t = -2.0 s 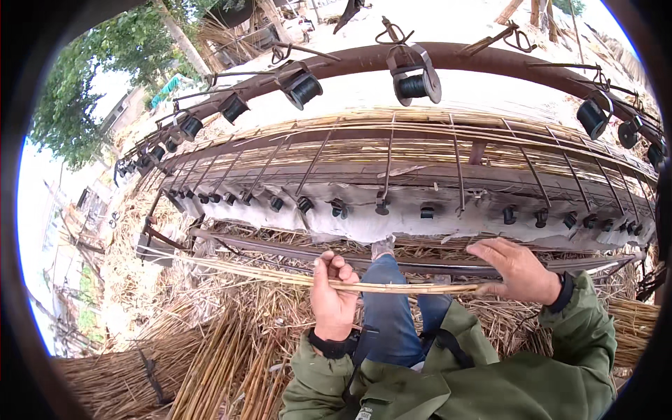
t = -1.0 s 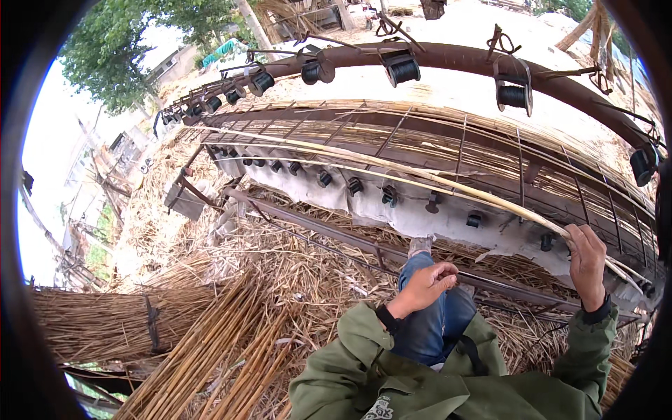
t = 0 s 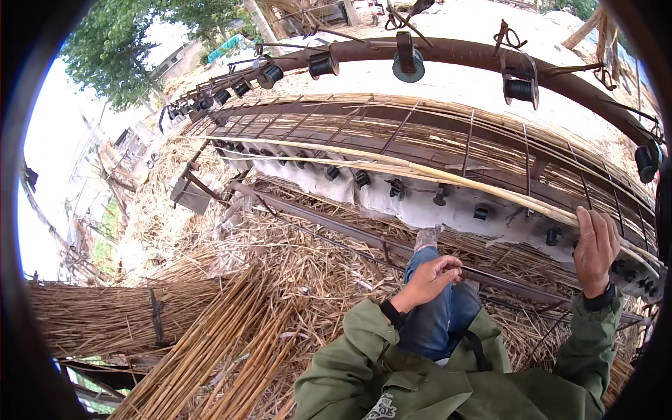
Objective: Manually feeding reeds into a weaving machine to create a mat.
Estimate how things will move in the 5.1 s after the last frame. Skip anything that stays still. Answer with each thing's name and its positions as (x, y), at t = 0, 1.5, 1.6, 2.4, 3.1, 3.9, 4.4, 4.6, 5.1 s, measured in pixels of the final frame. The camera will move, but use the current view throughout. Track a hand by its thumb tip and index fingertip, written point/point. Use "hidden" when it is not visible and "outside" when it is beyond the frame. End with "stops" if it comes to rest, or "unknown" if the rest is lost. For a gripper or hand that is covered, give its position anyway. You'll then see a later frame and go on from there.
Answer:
small bunch of long reeds: (467, 184) (471, 156) (471, 156) (469, 154) (500, 162) hidden hidden hidden hidden
left hand: (456, 271)/(460, 264) (454, 272)/(459, 265) (454, 272)/(459, 265) (454, 271)/(458, 265) (454, 270)/(458, 264) (432, 265)/(434, 259) (442, 286)/(441, 284) (443, 274)/(443, 270) (434, 269)/(433, 264)
right hand: (584, 219)/(584, 202) (573, 209)/(568, 188) (574, 209)/(568, 189) (574, 210)/(567, 188) (600, 230)/(600, 214) (516, 290)/(521, 279) (478, 327)/(484, 324) (470, 325)/(475, 321) (451, 323)/(454, 320)

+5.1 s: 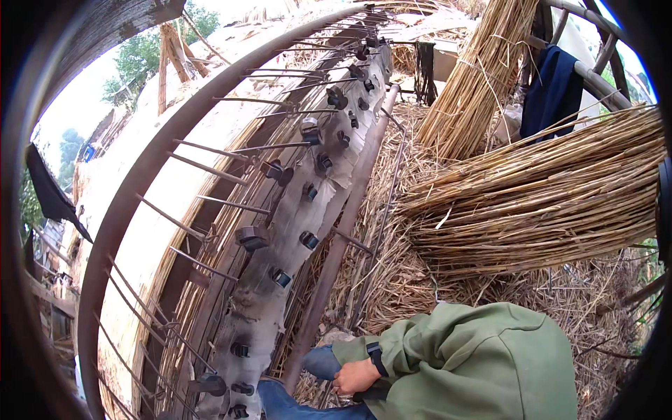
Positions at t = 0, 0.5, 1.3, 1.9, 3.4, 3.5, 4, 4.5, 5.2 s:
right hand: (350, 390)/(348, 386) (334, 381)/(328, 378) outside outside outside outside outside unknown

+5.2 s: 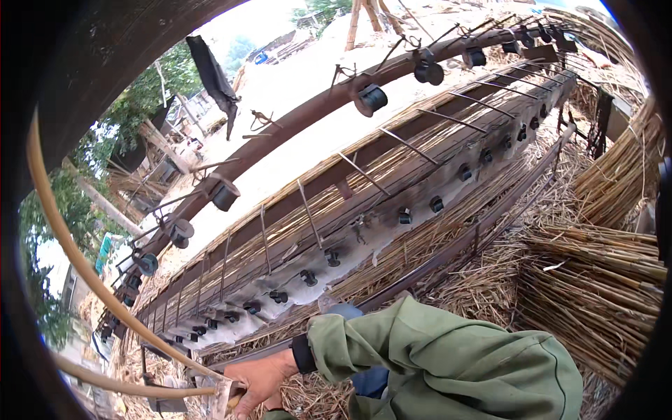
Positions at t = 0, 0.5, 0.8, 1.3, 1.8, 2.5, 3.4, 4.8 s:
pair of thin long reeds: (194, 376) (403, 292) (367, 310) (312, 326) (293, 337) (242, 323) (243, 316) (249, 251)
single thick long reed: (220, 399) (448, 244) (394, 288) (337, 312) (322, 317) (332, 336) (350, 333) (423, 306)
left hand: (279, 393)/(276, 392) (334, 360)/(329, 354) (340, 340)/(330, 333) (310, 327)/(314, 323) (272, 345)/(274, 342) (230, 316)/(239, 317) (222, 318)/(229, 316) (241, 251)/(246, 250)
right hand: outside/(247, 407) (434, 228)/(433, 262) (481, 171)/(475, 198) (416, 229)/(414, 250) (435, 214)/(428, 228) (342, 302)/(339, 298) (374, 285)/(366, 294) (484, 226)/(474, 235)

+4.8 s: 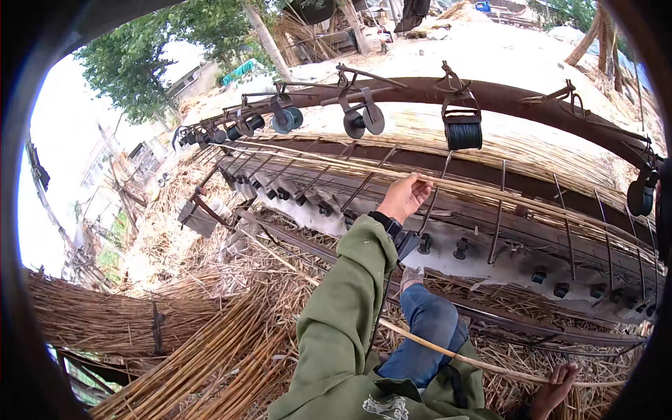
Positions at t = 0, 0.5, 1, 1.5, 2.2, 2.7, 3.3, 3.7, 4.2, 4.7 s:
pair of thin long reeds: (420, 177) (423, 171) (456, 165) (463, 174) (424, 219) (422, 171) (420, 169) (429, 153) hidden hidden
single thick long reed: (488, 367) (489, 374) (530, 381) (532, 382) (501, 372) (489, 358) (523, 360) (523, 370) (544, 388) (440, 334)
left hand: (413, 170)/(418, 174) (415, 160)/(412, 177) (439, 190)/(432, 181) (441, 199)/(444, 186) (419, 222)/(419, 228) (413, 162)/(419, 165) (395, 155)/(405, 158) (420, 174)/(412, 166) (437, 225)/(436, 197) (464, 369)/(472, 361)
right hand: (579, 367)/(570, 366) (575, 367)/(562, 366) (573, 370)/(559, 368) (569, 375)/(555, 372) (572, 372)/(557, 371) (576, 362)/(564, 361) (573, 354)/(560, 353) (574, 367)/(561, 365) (570, 375)/(556, 373) (571, 368)/(563, 367)

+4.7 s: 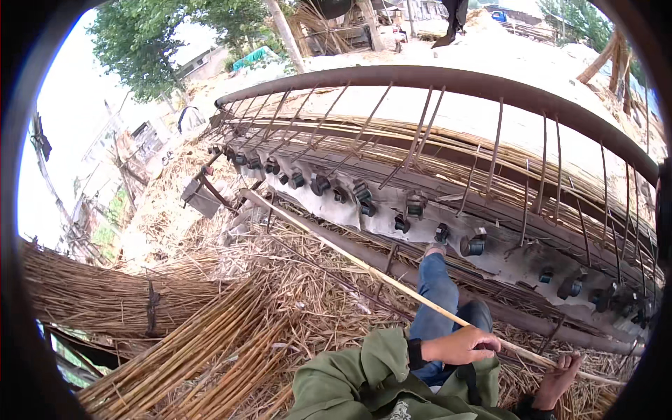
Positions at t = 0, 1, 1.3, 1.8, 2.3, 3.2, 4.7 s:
single thick long reed: (462, 322) (434, 288) (440, 244) (465, 251) (542, 305) (595, 333) (619, 220)
left hand: (491, 354)/(497, 346) (381, 251)/(390, 253) (429, 229)/(437, 234) (474, 251)/(488, 257) (456, 285)/(463, 277) outside (496, 412)/(509, 407)
right hand: (581, 357)/(574, 356) (605, 360)/(603, 346) (583, 328)/(577, 315) (622, 352)/(624, 337) (595, 330)/(586, 324) (597, 324)/(585, 319) (618, 214)/(611, 212)

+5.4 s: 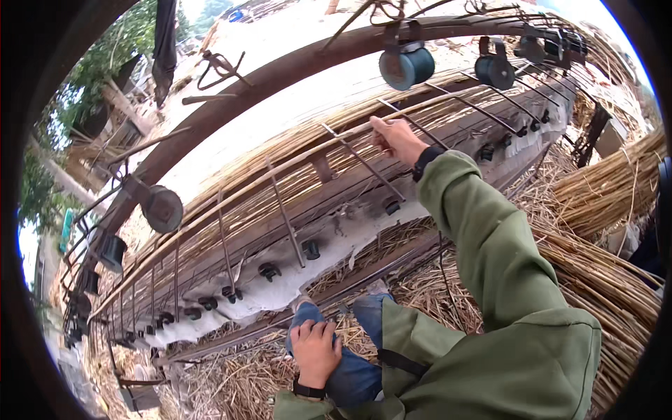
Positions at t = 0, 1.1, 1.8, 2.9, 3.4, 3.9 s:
left hand: (338, 338)/(333, 325) (323, 337)/(321, 333) (302, 334)/(293, 326) outside/(254, 411) unknown
right hand: (372, 119)/(373, 135) (367, 301)/(364, 308) (373, 349)/(366, 352) (396, 369)/(387, 367) (388, 352)/(384, 355) (429, 330)/(420, 335)

